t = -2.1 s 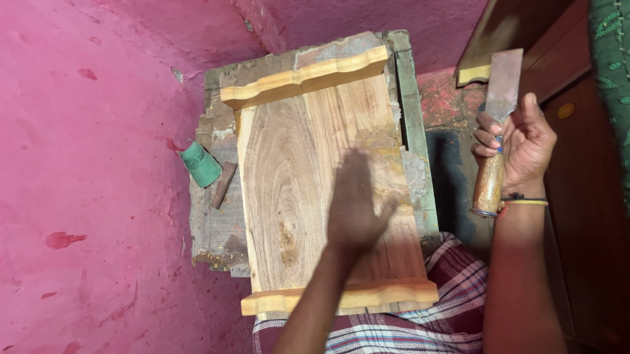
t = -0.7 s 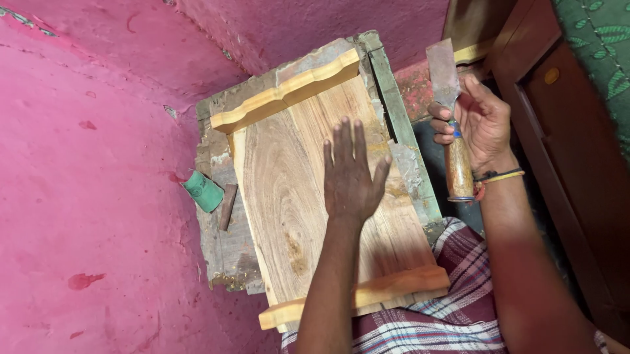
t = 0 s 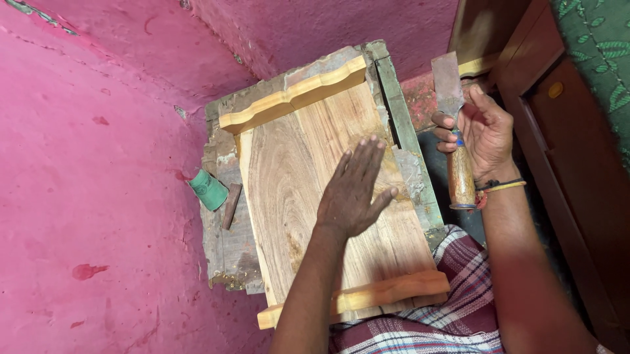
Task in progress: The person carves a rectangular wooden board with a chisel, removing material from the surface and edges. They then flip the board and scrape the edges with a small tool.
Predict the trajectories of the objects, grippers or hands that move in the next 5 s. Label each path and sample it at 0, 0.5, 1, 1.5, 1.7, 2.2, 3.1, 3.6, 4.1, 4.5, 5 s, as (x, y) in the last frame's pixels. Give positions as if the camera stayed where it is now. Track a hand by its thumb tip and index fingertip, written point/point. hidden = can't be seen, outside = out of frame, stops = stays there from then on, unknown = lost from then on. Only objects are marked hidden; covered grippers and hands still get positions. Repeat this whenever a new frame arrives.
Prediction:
wood-handled chisel: (456, 132) (441, 141) (377, 183) (375, 188) (373, 187) (373, 188) (370, 184) (341, 195) (320, 169) (273, 167) (271, 170)
left hand: (397, 186)/(379, 142) (381, 150)/(361, 122) (332, 136)/(335, 126) (320, 129)/(339, 140) (314, 128)/(337, 136) (325, 130)/(328, 127) (307, 141)/(306, 133) (283, 195)/(246, 175) (272, 192)/(239, 181) stops
right hand: (477, 88)/(458, 94) (455, 100)/(409, 98) (360, 159)/(345, 170) (358, 171)/(346, 178) (358, 163)/(344, 173) (355, 166)/(340, 172) (357, 146)/(339, 162) (322, 168)/(313, 174) (319, 179)/(313, 155) (263, 174)/(266, 153) (264, 177)/(262, 153)

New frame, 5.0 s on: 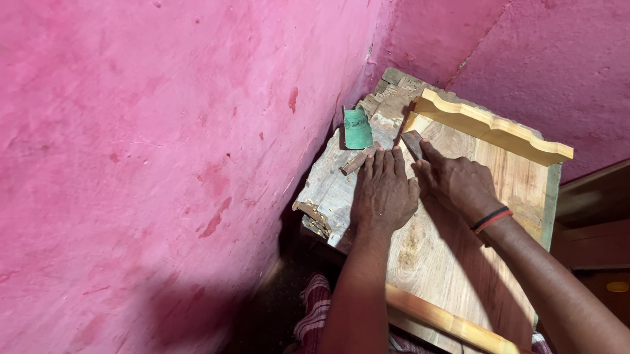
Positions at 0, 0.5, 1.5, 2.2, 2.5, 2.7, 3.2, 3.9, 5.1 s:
wood-handled chisel: (424, 164) (423, 161) (417, 158) (413, 156) (411, 154) (411, 154) (411, 151) (414, 156) (428, 185)
right hand: (420, 164)/(424, 144) (419, 163)/(423, 140) (412, 166)/(424, 143) (410, 165)/(415, 137) (410, 162)/(415, 135) (411, 163)/(416, 134) (411, 159)/(415, 132) (411, 163)/(417, 139) (429, 214)/(435, 192)

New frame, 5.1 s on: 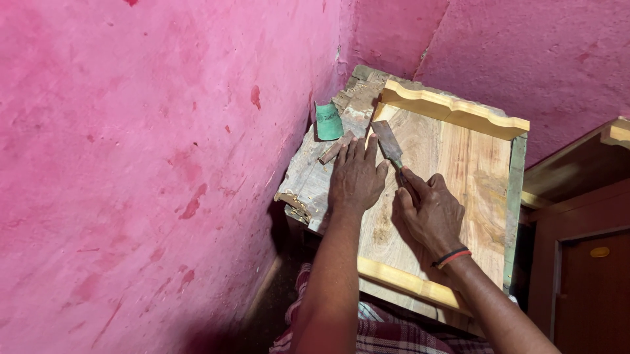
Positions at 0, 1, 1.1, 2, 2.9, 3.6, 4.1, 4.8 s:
right hand: (402, 192)/(406, 171) (398, 181)/(402, 160) (401, 188)/(405, 164) (400, 185)/(404, 165) (403, 192)/(408, 168) (411, 199)/(411, 168) (413, 195)/(416, 164) (410, 180)/(416, 165)

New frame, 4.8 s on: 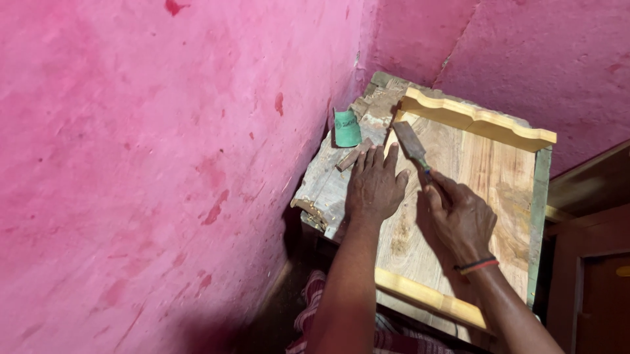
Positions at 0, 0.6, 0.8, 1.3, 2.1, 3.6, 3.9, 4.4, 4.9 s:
wood-handled chisel: (423, 165) (424, 161) (422, 164) (423, 165) (424, 169) (424, 165) (425, 162) (434, 159) (448, 148)
right hand: (428, 189)/(434, 173) (427, 188)/(433, 172) (429, 189)/(434, 173) (429, 191)/(434, 175) (430, 195)/(437, 179) (427, 192)/(436, 173) (428, 189)/(437, 172) (445, 184)/(448, 169) (465, 171)/(465, 153)

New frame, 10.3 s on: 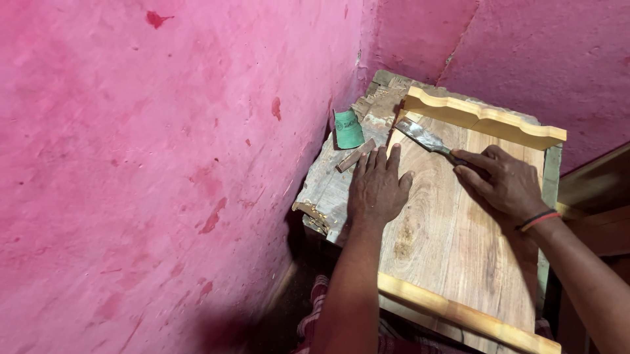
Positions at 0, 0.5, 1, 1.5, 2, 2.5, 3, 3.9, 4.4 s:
wood-handled chisel: (445, 151) (438, 160) (435, 161) (431, 160) (432, 164) (447, 163) (443, 154) (445, 149) (443, 146)
right hand: (460, 172)/(459, 154) (447, 183)/(449, 165) (442, 181)/(447, 164) (438, 180)/(444, 162) (440, 185)/(443, 167) (455, 185)/(459, 168) (454, 173)/(454, 157) (460, 169)/(459, 151) (458, 166)/(456, 148)

